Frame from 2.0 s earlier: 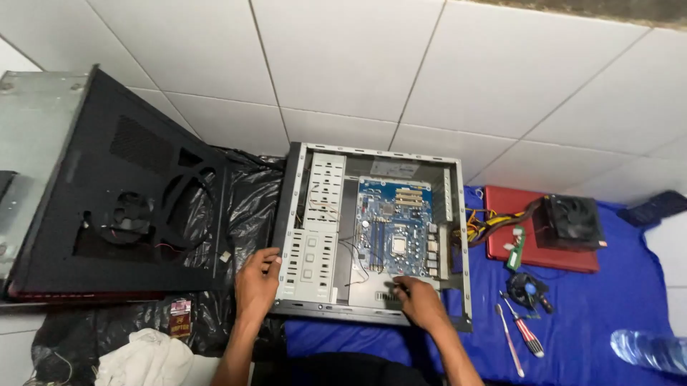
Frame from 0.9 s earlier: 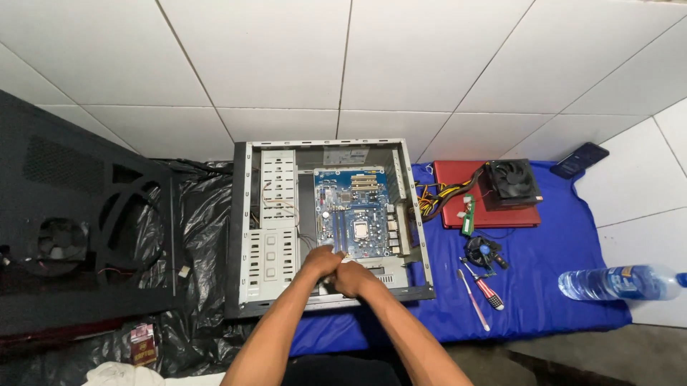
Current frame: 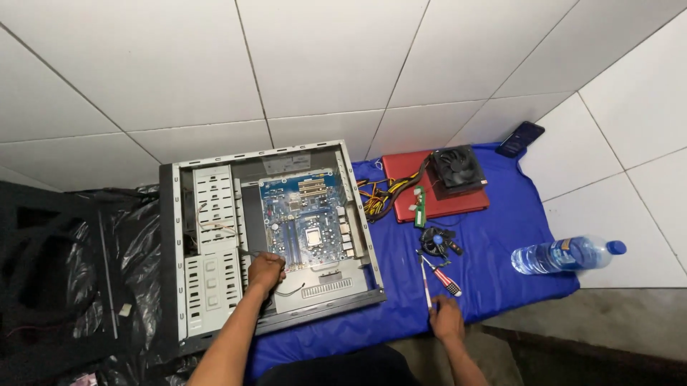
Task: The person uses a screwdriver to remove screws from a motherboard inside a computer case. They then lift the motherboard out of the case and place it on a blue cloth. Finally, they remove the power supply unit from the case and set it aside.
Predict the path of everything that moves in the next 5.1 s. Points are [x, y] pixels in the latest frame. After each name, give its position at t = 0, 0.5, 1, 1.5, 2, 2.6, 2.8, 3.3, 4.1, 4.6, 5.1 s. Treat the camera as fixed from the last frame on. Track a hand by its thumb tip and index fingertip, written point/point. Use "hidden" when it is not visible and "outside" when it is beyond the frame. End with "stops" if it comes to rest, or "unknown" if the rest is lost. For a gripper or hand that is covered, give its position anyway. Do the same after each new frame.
red and white handled screwdriver: [442, 278] [433, 284] [396, 251] [342, 254] [341, 253] [341, 254] [339, 255] [328, 257] [330, 248] stops
left hand: [282, 259]/[280, 259] [284, 270]/[269, 263] [284, 272]/[274, 267] [287, 275]/[275, 269] [286, 274]/[274, 268] [284, 275]/[272, 267] [285, 275]/[272, 267] [282, 275]/[273, 266] [331, 255]/[338, 244] [335, 259]/[342, 245] [335, 261]/[340, 248]
right hand: [432, 308]/[433, 301] [437, 298]/[444, 292] [410, 258]/[422, 240] [349, 260]/[354, 245] [349, 261]/[352, 245] [349, 262]/[353, 244] [348, 262]/[348, 246] [334, 260]/[335, 255] [333, 247]/[344, 244] [336, 250]/[344, 240] [349, 264]/[341, 249]

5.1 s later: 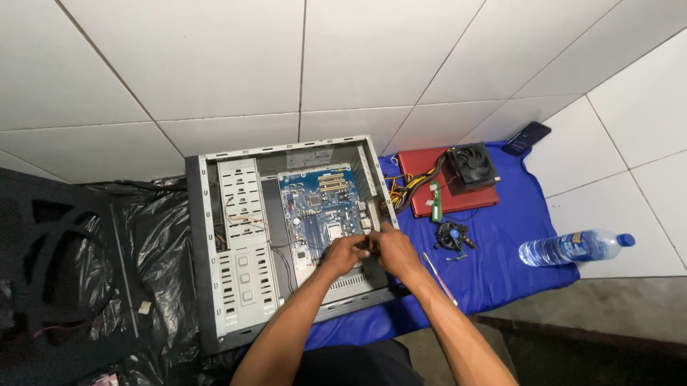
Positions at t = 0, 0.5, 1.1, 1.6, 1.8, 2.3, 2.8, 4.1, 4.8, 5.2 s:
red and white handled screwdriver: [369, 243] [371, 237] [335, 222] [338, 225] [338, 229] [342, 240] [383, 235] [374, 248] stops
left hand: [367, 253]/[371, 241] [311, 266]/[314, 264] [321, 227]/[313, 217] [315, 235]/[327, 209] [325, 204]/[317, 201] [332, 242]/[334, 228] [358, 238]/[360, 229] [362, 285]/[360, 255] stops
right hand: [382, 256]/[373, 242] [372, 248]/[371, 233] [361, 243]/[366, 233] [360, 288]/[359, 285] [357, 290]/[356, 285] [385, 268]/[381, 258] [380, 244]/[385, 228] [379, 256]/[378, 242] stops

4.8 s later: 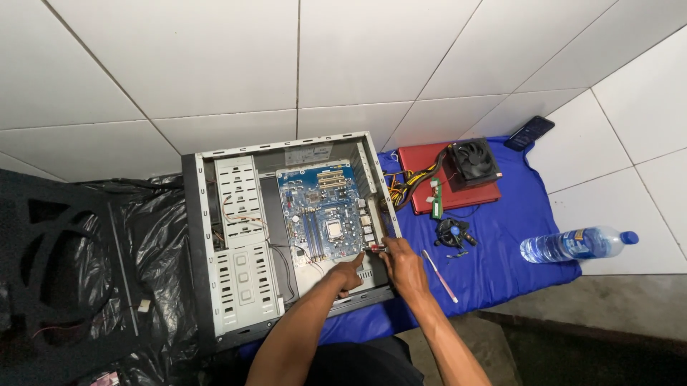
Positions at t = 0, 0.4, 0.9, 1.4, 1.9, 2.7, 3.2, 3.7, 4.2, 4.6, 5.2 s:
red and white handled screwdriver: [377, 248] [378, 249] [375, 247] [374, 243] [375, 241] [371, 239] [368, 240] [373, 240] [386, 256] [391, 256] [382, 249]
left hand: [363, 284]/[361, 253] [364, 284]/[361, 254] [361, 268]/[362, 254] [377, 255]/[378, 247] [372, 252]/[374, 247] [371, 254]/[374, 235] [365, 248]/[370, 237] [365, 248]/[371, 239] [351, 258]/[358, 247] [354, 254]/[357, 245] [314, 246]/[287, 240]
right hand: [382, 255]/[382, 242] [381, 257]/[382, 244] [376, 253]/[376, 242] [380, 247]/[380, 240] [375, 252]/[374, 229] [378, 244]/[376, 237] [370, 249]/[368, 237] [380, 245]/[380, 241] [392, 258]/[398, 252] [393, 259]/[399, 253] [383, 250]/[390, 245]

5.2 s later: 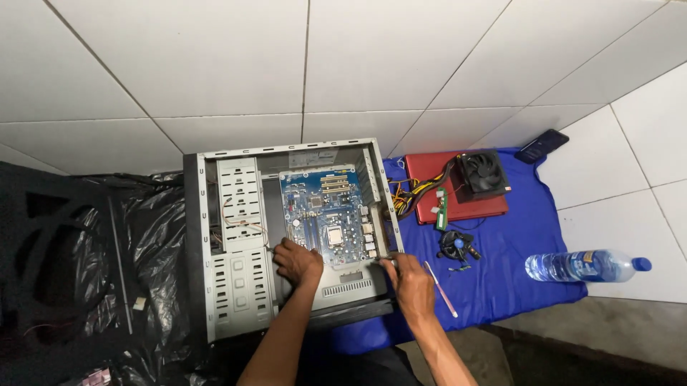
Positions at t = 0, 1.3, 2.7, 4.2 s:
red and white handled screwdriver: [383, 261] [377, 263] [359, 263] [368, 246]
left hand: [314, 250]/[287, 242] [309, 258]/[287, 247] [356, 271]/[366, 259] [364, 262]/[371, 253]
right hand: [384, 262]/[392, 256] [381, 273]/[384, 267] [368, 279]/[355, 264] [371, 249]/[377, 244]

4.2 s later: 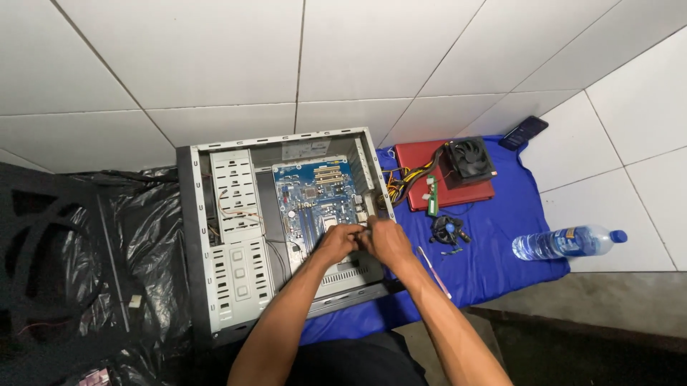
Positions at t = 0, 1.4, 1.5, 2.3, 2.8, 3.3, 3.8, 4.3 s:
red and white handled screwdriver: [363, 233] [366, 235] [367, 233] [366, 234] [364, 232] [350, 189] [313, 154] [308, 151]
left hand: [359, 249]/[366, 240] [309, 237]/[298, 226] [303, 243]/[284, 237] [300, 248]/[287, 240] [296, 247]/[286, 237] [295, 242]/[283, 235] [294, 233]/[286, 225] [293, 235]/[284, 223]
right hand: [366, 235]/[371, 230] [370, 245]/[365, 237] [372, 242]/[369, 232] [370, 241]/[368, 238] [366, 239]/[361, 234] [353, 197]/[354, 188] [317, 161]/[318, 149] [314, 154]/[313, 146]

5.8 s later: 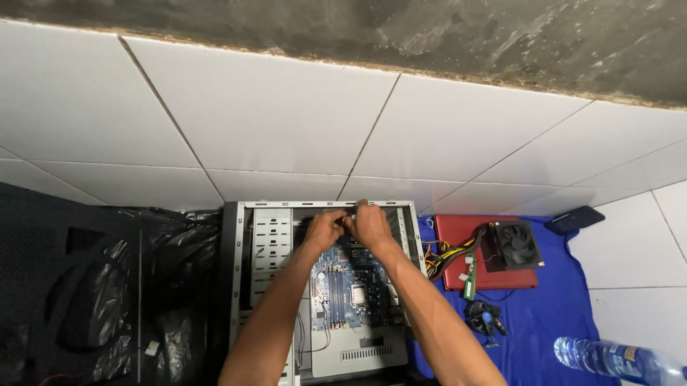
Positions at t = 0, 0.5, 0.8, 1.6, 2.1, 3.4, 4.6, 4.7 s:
red and white handled screwdriver: [346, 221] [343, 214] [343, 214] [343, 231] [370, 231] [350, 223] [341, 221] [340, 219]
left hand: [343, 231]/[349, 218] [338, 229]/[344, 225] [337, 230]/[343, 222] [349, 241]/[348, 222] [324, 263]/[309, 244] [325, 269]/[310, 255] stops
right hand: [344, 224]/[358, 218] [345, 223]/[346, 219] [343, 223]/[343, 219] [388, 267]/[386, 251] [370, 241]/[373, 224] [354, 231]/[356, 216] [349, 233]/[341, 228] [350, 231]/[343, 228]

